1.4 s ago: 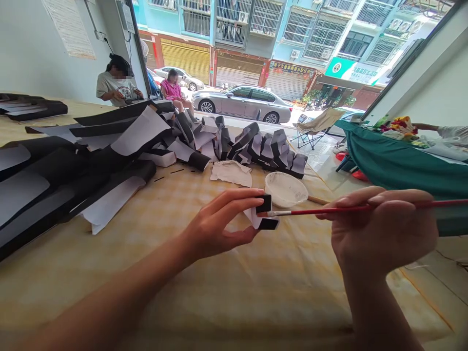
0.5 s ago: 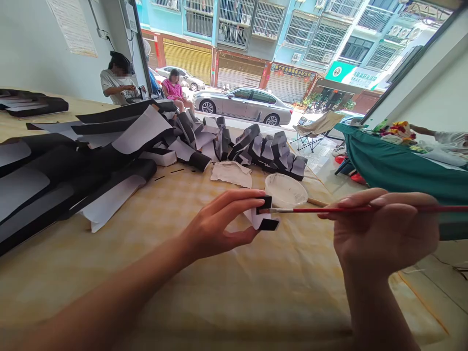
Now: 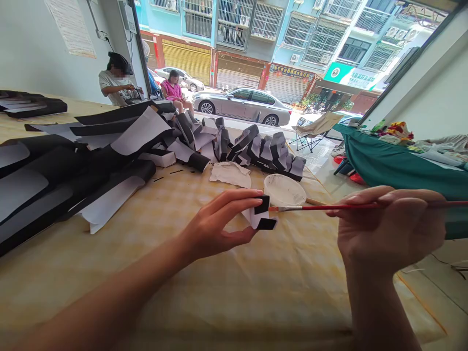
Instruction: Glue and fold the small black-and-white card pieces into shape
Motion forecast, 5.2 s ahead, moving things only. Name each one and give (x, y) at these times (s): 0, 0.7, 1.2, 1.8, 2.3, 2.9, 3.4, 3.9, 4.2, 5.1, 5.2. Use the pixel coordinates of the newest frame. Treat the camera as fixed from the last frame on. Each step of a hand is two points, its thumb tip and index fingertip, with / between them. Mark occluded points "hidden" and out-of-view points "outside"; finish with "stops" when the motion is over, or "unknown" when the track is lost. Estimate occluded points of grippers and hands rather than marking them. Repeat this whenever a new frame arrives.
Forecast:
red-handled glue brush: (366, 206) (368, 206) (390, 195) (311, 222) (308, 197) stops
left hand: (253, 226)/(264, 203) (251, 225)/(262, 203) (253, 225)/(265, 203) (253, 225)/(261, 201) (257, 227)/(268, 206) (260, 233)/(269, 210) (261, 234)/(273, 213) (260, 232)/(270, 210) (263, 234)/(272, 212) stops
right hand: (413, 196)/(386, 203) (451, 201)/(410, 208) outside/(425, 192) (304, 190)/(302, 194) (275, 223)/(280, 230) (273, 220)/(283, 236) (273, 220)/(279, 233) (277, 228)/(281, 233) (272, 225)/(280, 233) (271, 223)/(285, 234) (271, 223)/(285, 234)

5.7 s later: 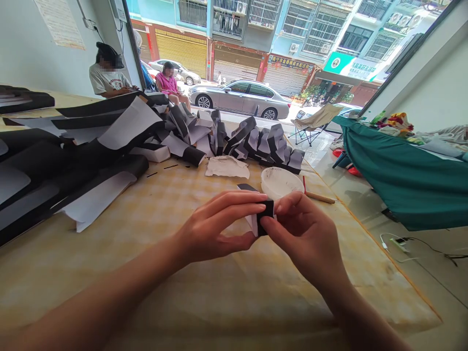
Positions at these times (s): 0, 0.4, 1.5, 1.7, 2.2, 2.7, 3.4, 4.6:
black-and-white folded card piece: (260, 215) (261, 216) (243, 201) (235, 194) (234, 186) (237, 168) (237, 166) (247, 196)
left hand: (258, 231)/(270, 210) (258, 233)/(270, 212) (251, 224)/(247, 185) (250, 210)/(246, 208) (237, 185)/(238, 195) (240, 197)/(237, 203) (245, 204)/(242, 212) (250, 218)/(251, 182)
right hand: (263, 219)/(279, 217) (265, 219)/(286, 218) (251, 205)/(251, 191) (246, 200)/(241, 189) (246, 190)/(246, 194) (251, 197)/(250, 202) (253, 201)/(249, 209) (252, 200)/(251, 215)

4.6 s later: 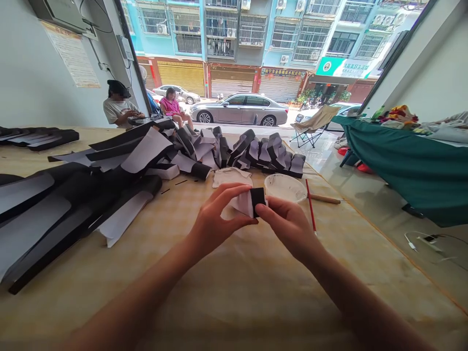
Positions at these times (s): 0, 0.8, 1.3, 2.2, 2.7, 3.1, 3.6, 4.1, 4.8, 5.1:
black-and-white folded card piece: (252, 203) (252, 211) (249, 209) (244, 208) (250, 210) (247, 215) (258, 232) (263, 237) (281, 212) (260, 200)
left hand: (256, 222)/(254, 190) (255, 223)/(256, 199) (260, 230)/(257, 195) (252, 223)/(246, 210) (252, 205)/(245, 224) (256, 210)/(245, 227) (212, 176)/(217, 188) (228, 187)/(225, 180) (223, 186)/(228, 174) (264, 226)/(254, 177)
right hand: (256, 206)/(257, 219) (257, 213)/(260, 228) (258, 210)/(260, 226) (261, 213)/(265, 197) (259, 218)/(258, 213) (257, 225)/(257, 215) (257, 226)/(258, 220) (264, 236)/(264, 229) (281, 196)/(286, 188) (268, 213)/(277, 208)

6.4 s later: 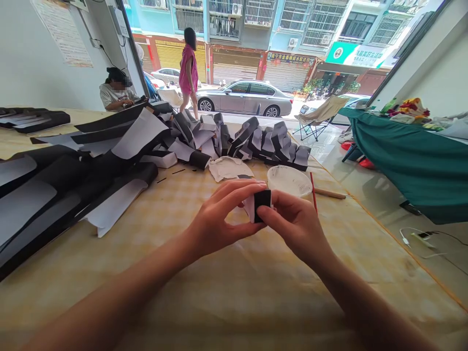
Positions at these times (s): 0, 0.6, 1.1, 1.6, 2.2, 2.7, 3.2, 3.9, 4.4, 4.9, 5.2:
black-and-white folded card piece: (259, 206) (255, 211) (241, 192) (242, 205) (243, 201) (251, 198) (253, 202) (246, 190) (247, 195) (250, 201) (250, 199)
left hand: (261, 222)/(269, 189) (264, 231)/(270, 197) (252, 213)/(245, 175) (256, 226)/(252, 185) (251, 214)/(254, 185) (255, 216)/(261, 187) (258, 218)/(265, 189) (251, 208)/(247, 173) (253, 210)/(252, 179) (257, 215)/(260, 190) (256, 214)/(254, 184)
right hand: (256, 208)/(256, 214) (247, 208)/(247, 211) (267, 188)/(271, 190) (255, 202)/(261, 191) (248, 203)/(254, 189) (254, 203)/(259, 186) (254, 199)/(258, 181) (268, 182)/(278, 182) (260, 193)/(251, 193) (251, 198)/(251, 209) (283, 174)/(272, 197)

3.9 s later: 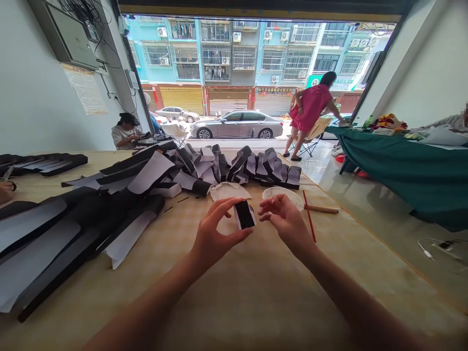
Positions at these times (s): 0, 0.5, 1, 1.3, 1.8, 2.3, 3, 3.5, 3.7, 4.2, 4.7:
black-and-white folded card piece: (244, 214) (246, 218) (249, 224) (248, 222) (237, 215) (240, 213) (242, 215) (244, 212) (246, 213) (245, 219) (244, 221)
left hand: (250, 230)/(243, 201) (252, 232)/(248, 205) (256, 236)/(255, 214) (255, 235)/(250, 209) (240, 217)/(240, 202) (243, 220)/(238, 201) (245, 222)/(244, 205) (244, 221)/(245, 206) (245, 221)/(247, 207) (249, 227)/(250, 211) (253, 231)/(248, 207)
right hand: (262, 207)/(271, 205) (255, 216)/(249, 217) (249, 221)/(250, 230) (272, 199)/(268, 218) (247, 261)/(233, 237) (254, 236)/(258, 240) (247, 220)/(249, 227) (245, 222)/(247, 226) (246, 222)/(247, 227) (245, 222)/(248, 229) (253, 221)/(256, 229)

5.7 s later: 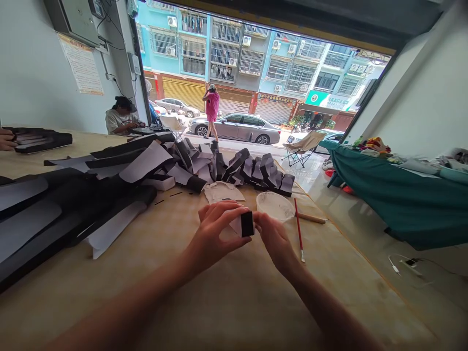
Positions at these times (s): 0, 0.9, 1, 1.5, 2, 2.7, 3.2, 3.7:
black-and-white folded card piece: (244, 224) (243, 223) (244, 223) (267, 172) (282, 175) (288, 170) stops
white wiping cloth: (223, 192) (223, 192) (223, 192) (223, 192) (223, 192) (223, 192) (218, 190) (218, 218)
left hand: (248, 235)/(246, 211) (248, 239)/(245, 211) (248, 239)/(245, 212) (231, 226)/(233, 200) (232, 242)/(243, 224) (211, 224)/(231, 222) (208, 213)/(210, 201) (214, 223)/(219, 225)
right hand: (259, 214)/(245, 227) (244, 222)/(243, 227) (244, 222)/(243, 227) (267, 197)/(268, 202) (280, 183)/(280, 178) (274, 198)/(262, 193) (219, 206)/(221, 198) (219, 225)/(221, 228)

